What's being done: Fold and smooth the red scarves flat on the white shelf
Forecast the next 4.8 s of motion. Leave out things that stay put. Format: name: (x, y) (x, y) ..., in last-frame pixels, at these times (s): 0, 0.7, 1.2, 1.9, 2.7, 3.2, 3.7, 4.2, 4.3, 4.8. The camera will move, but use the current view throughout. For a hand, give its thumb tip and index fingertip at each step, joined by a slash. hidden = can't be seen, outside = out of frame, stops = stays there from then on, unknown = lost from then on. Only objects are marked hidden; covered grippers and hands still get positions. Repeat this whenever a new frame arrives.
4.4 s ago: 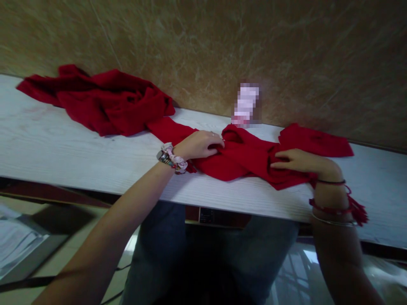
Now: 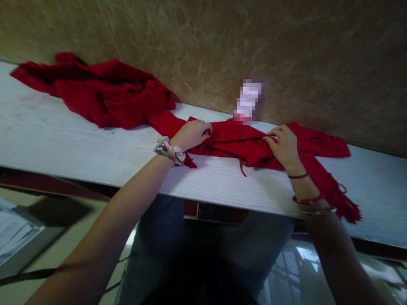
left hand: (209, 135)/(210, 134) (217, 128)/(219, 128) (226, 146)/(229, 140) (225, 140)/(225, 141) (213, 119)/(216, 118) (221, 149)/(226, 142) (216, 133)/(224, 131) (208, 125)/(215, 124) (208, 125)/(215, 122) (220, 140)/(220, 124)
right hand: (264, 135)/(263, 137) (264, 143)/(267, 145) (261, 143)/(261, 141) (259, 153)/(259, 154) (282, 130)/(282, 131) (255, 156)/(256, 153) (263, 147)/(264, 148) (269, 131)/(270, 130) (261, 139)/(261, 135) (257, 148)/(254, 142)

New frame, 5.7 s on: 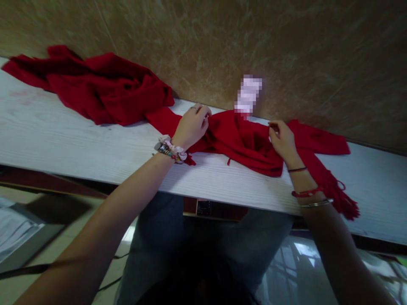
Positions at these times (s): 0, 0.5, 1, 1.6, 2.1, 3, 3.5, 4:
red fringed scarf: (240, 140) (242, 143) (246, 143) (242, 132) (241, 141) (241, 142) (242, 137) (242, 144)
left hand: (207, 120)/(211, 116) (210, 133)/(218, 124) (217, 146)/(221, 129) (197, 109)/(202, 102) (218, 136)/(222, 126) (212, 124)/(216, 117) (208, 116)/(213, 106) (225, 149)/(231, 142)
right hand: (270, 129)/(266, 125) (267, 139)/(259, 136) (279, 134)/(269, 127) (290, 126)/(286, 125) (258, 141)/(256, 137) (261, 136)/(263, 133) (279, 122)/(275, 125) (253, 149)/(250, 146)

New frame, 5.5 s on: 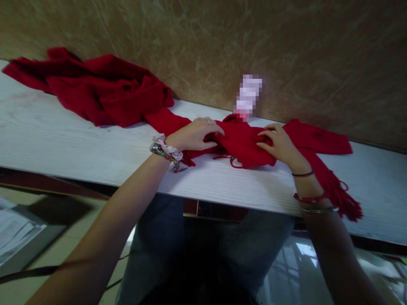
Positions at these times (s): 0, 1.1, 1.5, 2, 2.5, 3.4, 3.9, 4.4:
red fringed scarf: (240, 141) (245, 143) (235, 140) (240, 140) (234, 144) (255, 125) (232, 137) (246, 139)
left hand: (214, 141)/(221, 138) (221, 134)/(226, 134) (213, 128)/(218, 128) (207, 121)/(211, 126) (197, 123)/(202, 130) (223, 112)/(229, 114) (216, 91)/(217, 90) (234, 140)/(237, 130)
right hand: (257, 141)/(257, 137) (269, 126)/(270, 125) (249, 140)/(247, 134) (269, 124)/(268, 128) (262, 130)/(263, 133) (304, 65)/(301, 70) (261, 105)/(263, 108) (267, 113)/(266, 105)

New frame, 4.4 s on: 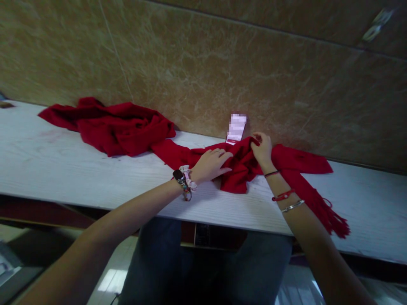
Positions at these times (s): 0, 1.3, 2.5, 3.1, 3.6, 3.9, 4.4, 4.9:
red fringed scarf: (238, 164) (226, 152) (221, 159) (221, 160) (218, 160) (224, 159) (225, 160) (228, 161)
left hand: (227, 165)/(229, 157) (189, 134)/(194, 136) (201, 144)/(207, 142) (206, 154)/(210, 153) (202, 150)/(207, 142) (203, 148)/(205, 142) (207, 149)/(209, 145) (209, 149)/(213, 148)
right hand: (253, 142)/(252, 136) (271, 140)/(269, 145) (251, 160)/(245, 157) (237, 161)/(239, 163) (235, 168)/(230, 164) (250, 157)/(246, 156) (255, 158)/(243, 155) (256, 156)/(250, 159)

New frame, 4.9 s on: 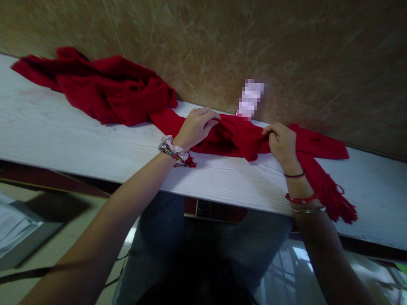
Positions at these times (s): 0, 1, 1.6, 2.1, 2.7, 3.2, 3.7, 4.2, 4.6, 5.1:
red fringed scarf: (237, 137) (235, 144) (228, 143) (231, 139) (232, 142) (231, 147) (231, 149) (233, 144) (234, 150) (235, 145)
left hand: (217, 121)/(220, 121) (217, 130)/(221, 124) (217, 118)/(216, 121) (210, 112)/(209, 115) (221, 137)/(224, 132) (205, 111)/(208, 114) (215, 130)/(220, 127) (210, 118)/(217, 111) (219, 136)/(225, 129) (217, 119)/(220, 116)
right hand: (271, 133)/(262, 136) (259, 132)/(248, 128) (243, 150)/(240, 144) (272, 129)/(268, 128) (250, 141)/(248, 140) (266, 134)/(261, 133) (251, 141)/(246, 138) (262, 135)/(262, 130) (253, 142)/(253, 143) (272, 127)/(270, 126)

